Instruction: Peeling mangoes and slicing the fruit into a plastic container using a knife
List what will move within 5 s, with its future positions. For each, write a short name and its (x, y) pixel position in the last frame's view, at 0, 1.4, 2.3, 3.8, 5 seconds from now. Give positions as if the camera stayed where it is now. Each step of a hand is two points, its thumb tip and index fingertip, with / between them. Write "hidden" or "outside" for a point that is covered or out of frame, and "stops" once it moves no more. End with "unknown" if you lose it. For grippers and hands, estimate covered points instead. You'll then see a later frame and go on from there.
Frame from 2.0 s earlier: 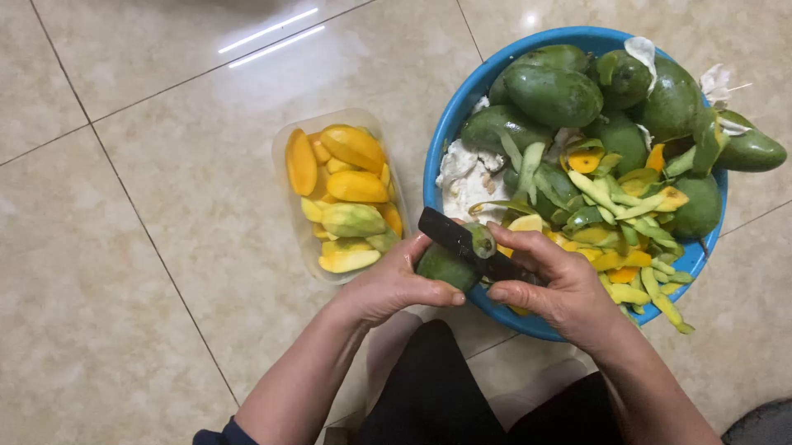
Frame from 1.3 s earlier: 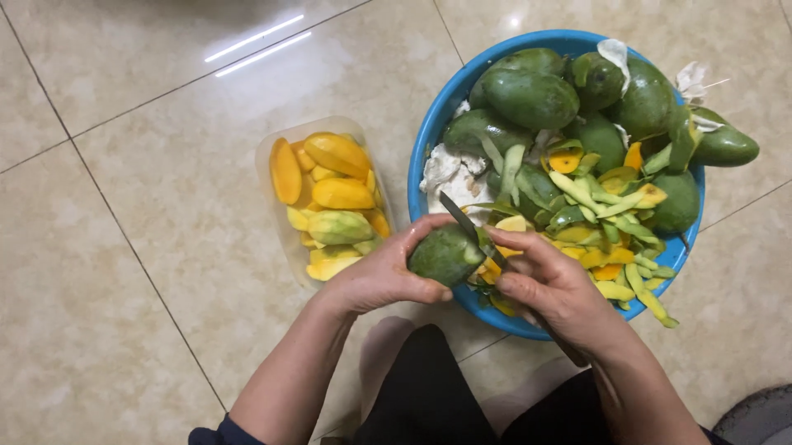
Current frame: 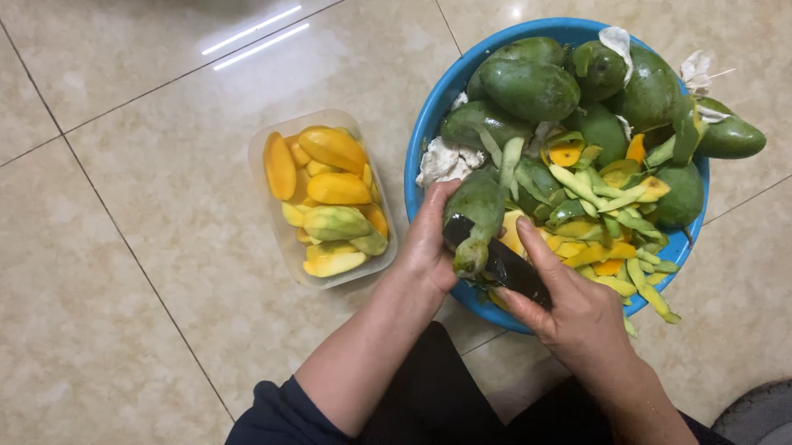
black-bladed knife: (526, 279) (592, 265) (642, 257) (641, 257) (633, 259)
green mango with pale flesh: (474, 215) (531, 288) (439, 190) (454, 202) (454, 202)
dark green oval mango: (531, 88) (531, 88) (531, 88) (508, 84) (455, 139)
left hand: (453, 183)/(478, 188) (537, 252)/(550, 234) (464, 197)/(426, 140) (503, 118)/(507, 69) (491, 152)/(502, 114)
right hand: (504, 297)/(523, 228) (576, 208)/(567, 179) (632, 263)/(645, 215) (629, 261)/(647, 220) (624, 260)/(631, 222)

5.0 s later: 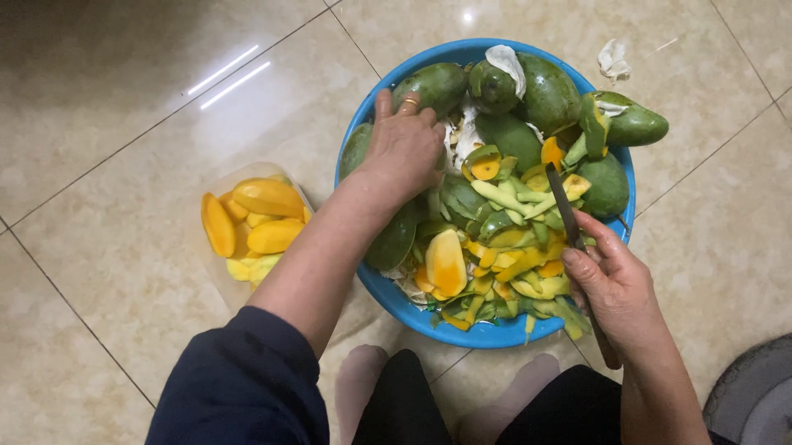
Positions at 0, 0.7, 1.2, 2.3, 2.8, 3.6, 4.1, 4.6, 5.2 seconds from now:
black-bladed knife: (578, 253) (575, 257) (527, 298) (506, 275) (497, 313) (525, 327) (508, 299) (527, 326) (502, 293)
green mango with yellow flesh: hidden (481, 176) (472, 243) (465, 271) (446, 254) (449, 255) (458, 269) (452, 262) (454, 276)
left hand: (430, 174)/(431, 137) (465, 213)/(485, 147) (465, 286)/(472, 209) (468, 303)/(465, 237) (408, 228)/(428, 221) (423, 222)/(444, 206) (433, 238)/(451, 236) (421, 233)/(449, 224) (431, 240)/(455, 232)
right hand: (569, 257)/(570, 218) (568, 253)/(566, 192) (503, 325)/(514, 236) (500, 292)/(498, 237) (476, 327)/(508, 251) (501, 352)/(509, 269) (483, 327)/(494, 250) (503, 353)/(510, 272) (480, 312)/(489, 243)

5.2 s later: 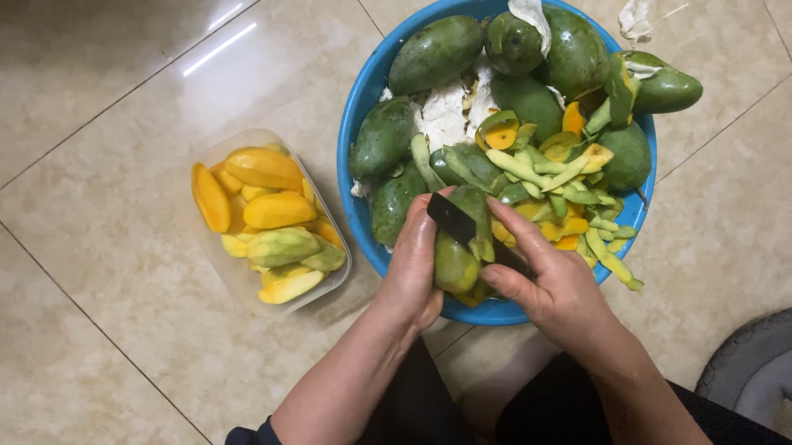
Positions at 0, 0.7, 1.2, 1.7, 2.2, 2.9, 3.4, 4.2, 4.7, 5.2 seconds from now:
black-bladed knife: (510, 260) (521, 232) (547, 263) (509, 292) (496, 261) (505, 238) (528, 238) (496, 282) (493, 244) (509, 275)
green mango with yellow flesh: (462, 241) (473, 251) (480, 247) (449, 220) (454, 221) (464, 246) (483, 259) (447, 220) stops
left hand: (439, 203)/(462, 196) (461, 229)/(472, 215) (455, 202)/(490, 198) (420, 186)/(453, 191) (422, 193)/(442, 191) (445, 218)/(460, 205) (470, 235)/(497, 202) (413, 191)/(448, 191) (421, 190)/(439, 203) (418, 186)/(437, 182)
right hand: (487, 279)/(497, 209) (515, 235)/(499, 194) (574, 210)/(514, 275) (489, 324)/(499, 236) (472, 286)/(485, 210) (489, 250)/(498, 189) (545, 176)/(496, 214) (473, 312)/(477, 236) (468, 267)/(482, 197) (491, 298)/(503, 220)

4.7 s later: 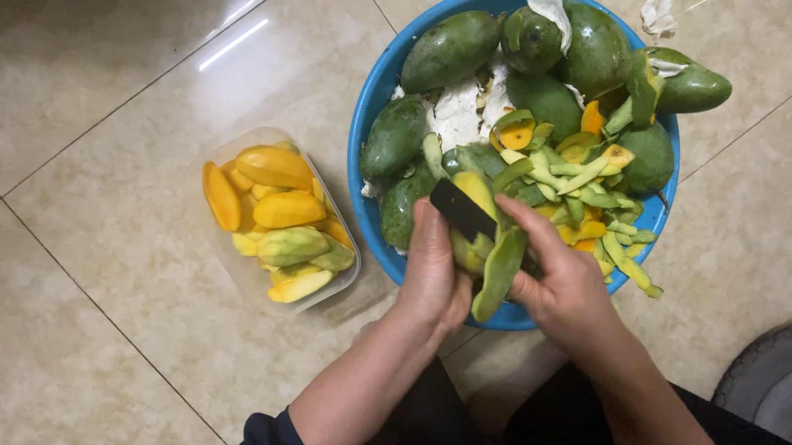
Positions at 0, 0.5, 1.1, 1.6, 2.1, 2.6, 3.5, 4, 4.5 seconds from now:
black-bladed knife: (515, 251) (530, 283) (528, 253) (557, 247) (541, 272) (525, 298) (524, 280) (519, 275) (525, 262)
green mango with yellow flesh: (473, 225) (469, 223) (477, 242) (502, 286) (463, 229) (463, 227) (459, 233) (451, 227) (458, 234)
left hand: (442, 195)/(459, 206) (438, 189)/(457, 184) (451, 211)/(472, 196) (482, 253)/(504, 224) (429, 204)/(450, 183) (434, 203)/(454, 183) (436, 208)/(461, 183) (427, 207)/(448, 173) (435, 212)/(458, 183)
right hand: (489, 274)/(505, 201) (511, 307)/(525, 225) (519, 260)/(519, 204) (567, 185)/(538, 191) (545, 287)/(529, 237) (504, 326)/(526, 245) (509, 307)/(519, 228) (501, 300)/(511, 222) (512, 287)/(530, 214)

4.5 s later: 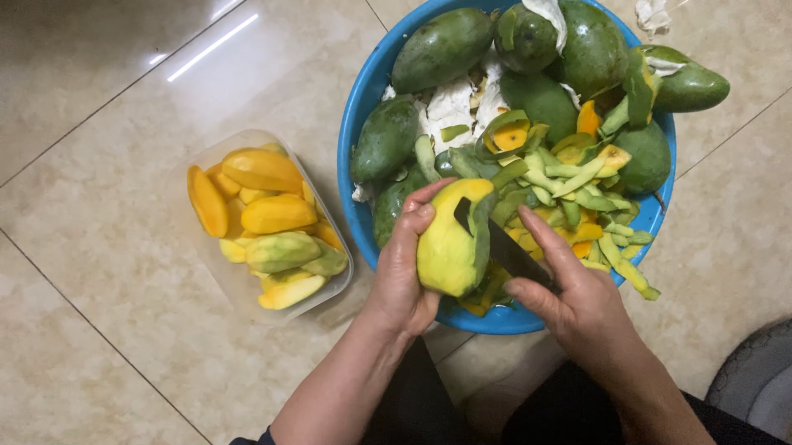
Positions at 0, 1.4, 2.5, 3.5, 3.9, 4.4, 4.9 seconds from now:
black-bladed knife: (522, 263) (501, 288) (512, 276) (543, 242) (590, 267) (524, 314) (504, 285)
green mango with yellow flesh: (454, 237) (466, 228) (465, 240) (491, 298) (470, 243) (458, 228) (464, 233)
left hand: (430, 215)/(453, 185) (437, 202)/(466, 202) (445, 219)/(458, 196) (477, 278)/(501, 250) (449, 221)/(467, 208) (434, 202)/(461, 205) (441, 211)/(465, 213)
right hand: (510, 290)/(526, 215) (484, 307)/(495, 240) (492, 299)/(503, 219) (551, 212)/(514, 192) (622, 213)/(545, 221) (503, 351)/(511, 253) (479, 310)/(496, 234)

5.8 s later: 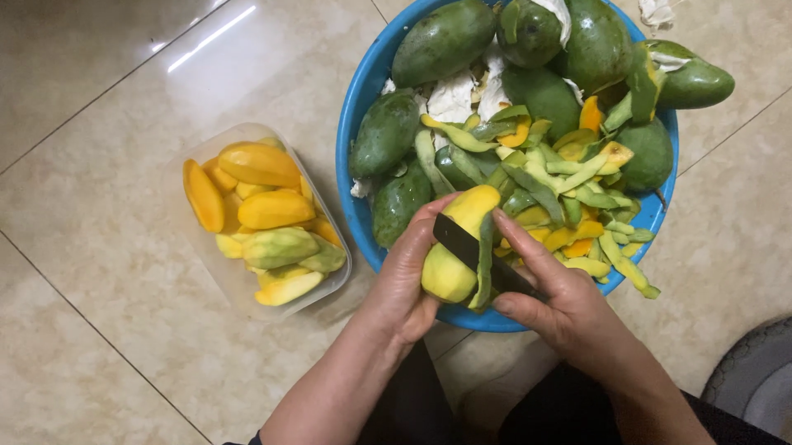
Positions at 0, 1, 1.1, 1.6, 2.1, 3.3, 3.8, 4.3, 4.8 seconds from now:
black-bladed knife: (511, 279) (511, 263) (512, 256) (510, 247) (562, 221) (502, 282) (514, 257) (525, 241) (555, 261)
green mango with yellow flesh: (460, 245) (453, 246) (457, 244) (462, 255) (495, 289) (452, 210) (472, 231) (473, 252) (469, 229)
left hand: (446, 223)/(465, 198) (438, 228)/(457, 204) (446, 230)/(455, 208) (442, 230)/(461, 221) (477, 259)/(513, 245) (428, 196)/(446, 178) (453, 216)/(466, 195) (460, 226)/(474, 212) (451, 202)/(473, 214)
right hand: (495, 307)/(499, 222) (494, 290)/(495, 218) (495, 284)/(494, 218) (494, 277)/(507, 203) (596, 184)/(536, 166) (476, 303)/(493, 228) (498, 274)/(511, 204) (518, 234)/(509, 187) (578, 229)/(513, 216)

